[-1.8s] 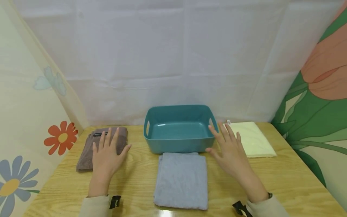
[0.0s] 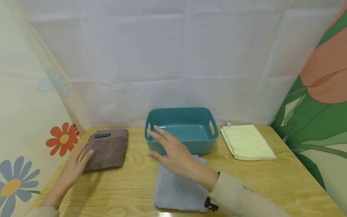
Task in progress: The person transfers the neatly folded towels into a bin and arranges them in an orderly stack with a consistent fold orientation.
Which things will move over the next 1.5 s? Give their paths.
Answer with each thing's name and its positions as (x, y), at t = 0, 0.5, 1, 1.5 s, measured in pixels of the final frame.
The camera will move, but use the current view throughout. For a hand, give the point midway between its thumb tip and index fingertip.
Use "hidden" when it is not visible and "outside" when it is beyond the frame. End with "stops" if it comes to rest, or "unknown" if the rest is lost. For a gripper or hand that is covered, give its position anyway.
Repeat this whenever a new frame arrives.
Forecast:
right hand: (150, 142) (127, 139) (117, 132) (117, 136)

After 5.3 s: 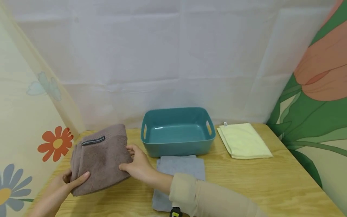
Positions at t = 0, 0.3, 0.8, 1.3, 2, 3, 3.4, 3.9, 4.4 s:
brown folded towel: (101, 160) (104, 161) (112, 160) (131, 158) (151, 151) (168, 138) (169, 135) (169, 128) (167, 122)
left hand: (87, 170) (89, 172) (98, 170) (116, 169) (137, 158) (156, 146) (155, 139) (156, 134) (155, 127)
right hand: (122, 158) (125, 159) (134, 157) (153, 156) (175, 153) (191, 145) (192, 140) (192, 133) (189, 128)

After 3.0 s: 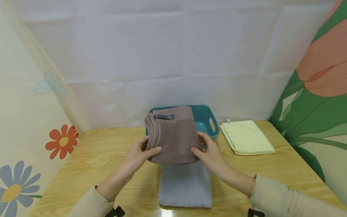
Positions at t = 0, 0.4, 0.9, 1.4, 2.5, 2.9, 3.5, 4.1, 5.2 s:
brown folded towel: (173, 135) (174, 132) (174, 125) (172, 119) (176, 118) (177, 119) (178, 122) (175, 129) (175, 129)
left hand: (162, 143) (161, 136) (161, 131) (160, 124) (164, 122) (166, 123) (167, 123) (168, 123) (165, 152)
right hand: (196, 141) (197, 137) (197, 130) (194, 125) (197, 122) (197, 124) (197, 124) (197, 123) (203, 143)

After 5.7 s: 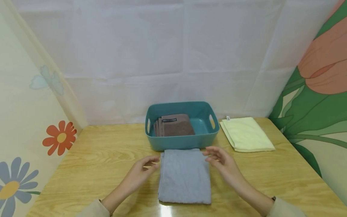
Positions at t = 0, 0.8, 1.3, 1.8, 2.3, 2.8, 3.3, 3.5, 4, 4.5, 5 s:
left hand: (162, 162) (162, 176) (165, 179) (165, 181) (168, 181) (169, 180) stops
right hand: (210, 154) (217, 168) (218, 175) (216, 181) (213, 181) (214, 181) (214, 184) (214, 183) (213, 182) (214, 182) (215, 180)

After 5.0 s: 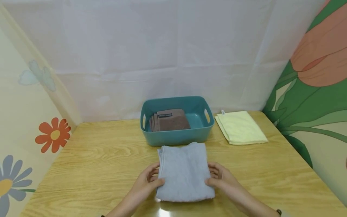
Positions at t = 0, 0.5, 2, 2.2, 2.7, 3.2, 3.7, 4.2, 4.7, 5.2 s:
blue-grey folded towel: (184, 172) (184, 175) (183, 166) (182, 164) (181, 160) (185, 157) (184, 157) (183, 154) (182, 148) (178, 143)
left hand: (165, 173) (165, 175) (161, 166) (160, 164) (158, 160) (163, 155) (163, 156) (161, 153) (159, 148) (155, 144)
right hand: (210, 173) (209, 175) (209, 167) (209, 165) (208, 162) (210, 158) (211, 158) (210, 154) (209, 148) (205, 142)

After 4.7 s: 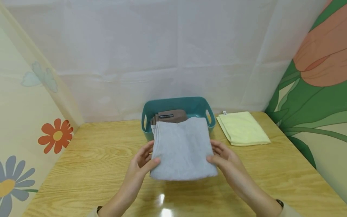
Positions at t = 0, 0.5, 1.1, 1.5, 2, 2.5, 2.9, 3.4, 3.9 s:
blue-grey folded towel: (183, 149) (178, 144) (178, 138) (177, 135) (177, 133) (177, 128) (181, 123) (179, 118) (177, 114)
left hand: (160, 149) (155, 145) (156, 139) (156, 139) (157, 137) (158, 131) (161, 124) (162, 120) (160, 116)
right hand: (210, 149) (206, 143) (203, 137) (203, 134) (202, 131) (202, 126) (204, 121) (202, 115) (200, 111)

